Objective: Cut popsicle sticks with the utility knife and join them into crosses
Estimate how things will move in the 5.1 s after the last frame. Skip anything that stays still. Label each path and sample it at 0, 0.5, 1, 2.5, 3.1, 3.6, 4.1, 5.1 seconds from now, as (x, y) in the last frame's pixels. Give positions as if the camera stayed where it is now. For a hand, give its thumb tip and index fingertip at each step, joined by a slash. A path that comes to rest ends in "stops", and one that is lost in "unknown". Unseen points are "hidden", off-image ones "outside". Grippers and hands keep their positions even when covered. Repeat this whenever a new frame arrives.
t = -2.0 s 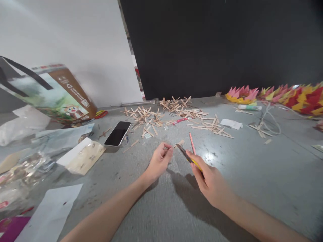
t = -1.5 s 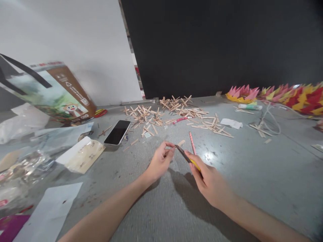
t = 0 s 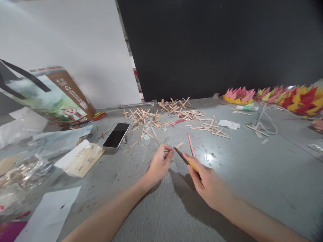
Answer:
wooden popsicle stick: (177, 147) (178, 152) (180, 153) (177, 151) (176, 150) (180, 152) (180, 152) (177, 145)

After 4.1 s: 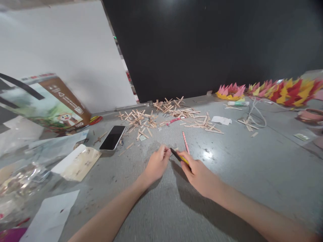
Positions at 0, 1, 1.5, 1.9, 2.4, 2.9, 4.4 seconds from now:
wooden popsicle stick: (174, 150) (170, 144) stops

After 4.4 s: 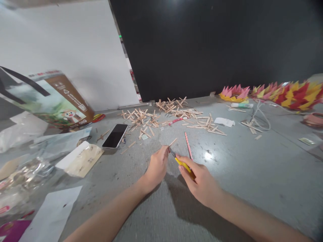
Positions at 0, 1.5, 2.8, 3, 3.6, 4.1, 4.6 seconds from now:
yellow and black utility knife: (181, 163) (182, 160) (183, 156) (183, 156) (183, 156) (187, 153) (192, 149)
wooden popsicle stick: (172, 144) (175, 145) (172, 143) (172, 143) (173, 146) (174, 146) (182, 163)
left hand: (167, 152)/(171, 155) (169, 154)/(171, 158) (170, 150)/(173, 147) (170, 150)/(173, 147) (172, 152)/(174, 151) (172, 152)/(172, 153) (176, 158)/(177, 160)
right hand: (182, 167)/(175, 160) (181, 164)/(176, 161) (187, 161)/(180, 157) (187, 161)/(180, 158) (189, 162)/(180, 156) (191, 158)/(184, 155) (191, 153)/(190, 153)

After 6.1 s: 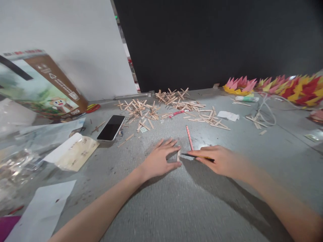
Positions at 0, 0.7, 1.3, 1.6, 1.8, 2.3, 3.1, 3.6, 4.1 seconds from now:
yellow and black utility knife: (197, 157) (195, 159) (195, 159) (195, 159) (195, 158) (193, 157) (192, 157) (189, 158) (191, 155)
right hand: (199, 159)/(186, 154) (197, 160)/(185, 155) (198, 160)/(185, 156) (197, 160)/(186, 158) (197, 160)/(192, 162) (193, 154)/(199, 163) (195, 155)/(200, 160) (188, 156)/(202, 161) (190, 158)/(197, 159)

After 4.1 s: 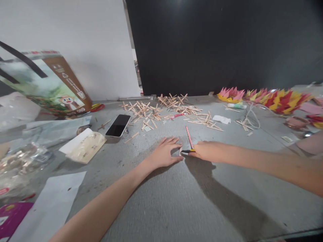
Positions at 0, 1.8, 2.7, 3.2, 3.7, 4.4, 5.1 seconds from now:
left hand: (184, 159)/(183, 146) (183, 162)/(183, 147) (184, 162)/(183, 147) (181, 158)/(183, 147) (180, 154)/(183, 156) (180, 158)/(185, 145) (179, 151)/(177, 144)

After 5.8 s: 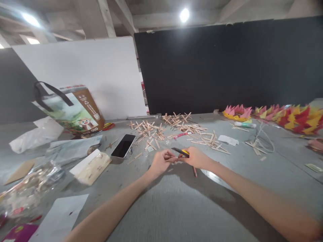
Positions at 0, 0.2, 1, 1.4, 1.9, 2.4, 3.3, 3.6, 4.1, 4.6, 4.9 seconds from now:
yellow and black utility knife: (183, 153) (185, 151) (193, 149) (189, 147) (187, 147) (184, 148) (183, 152) (184, 152) (184, 150) (184, 150) (185, 147)
wooden popsicle stick: (174, 159) (175, 150) (177, 141) (176, 143) (178, 143) (168, 141) (170, 142) stops
left hand: (179, 158)/(174, 159) (179, 150)/(175, 152) (172, 142)/(174, 142) (172, 142)/(176, 142) (180, 149)/(178, 148) (174, 143)/(169, 139) (174, 146)/(172, 140) (174, 148)/(174, 142) (175, 145)/(174, 141) stops
right hand: (176, 159)/(180, 161) (182, 153)/(182, 155) (187, 148)/(189, 149) (188, 149)/(187, 151) (186, 148)/(184, 141) (185, 153)/(179, 142) (184, 155)/(177, 146) (185, 156)/(178, 147) (184, 152)/(179, 147) (184, 151)/(179, 146) (185, 149)/(181, 143)

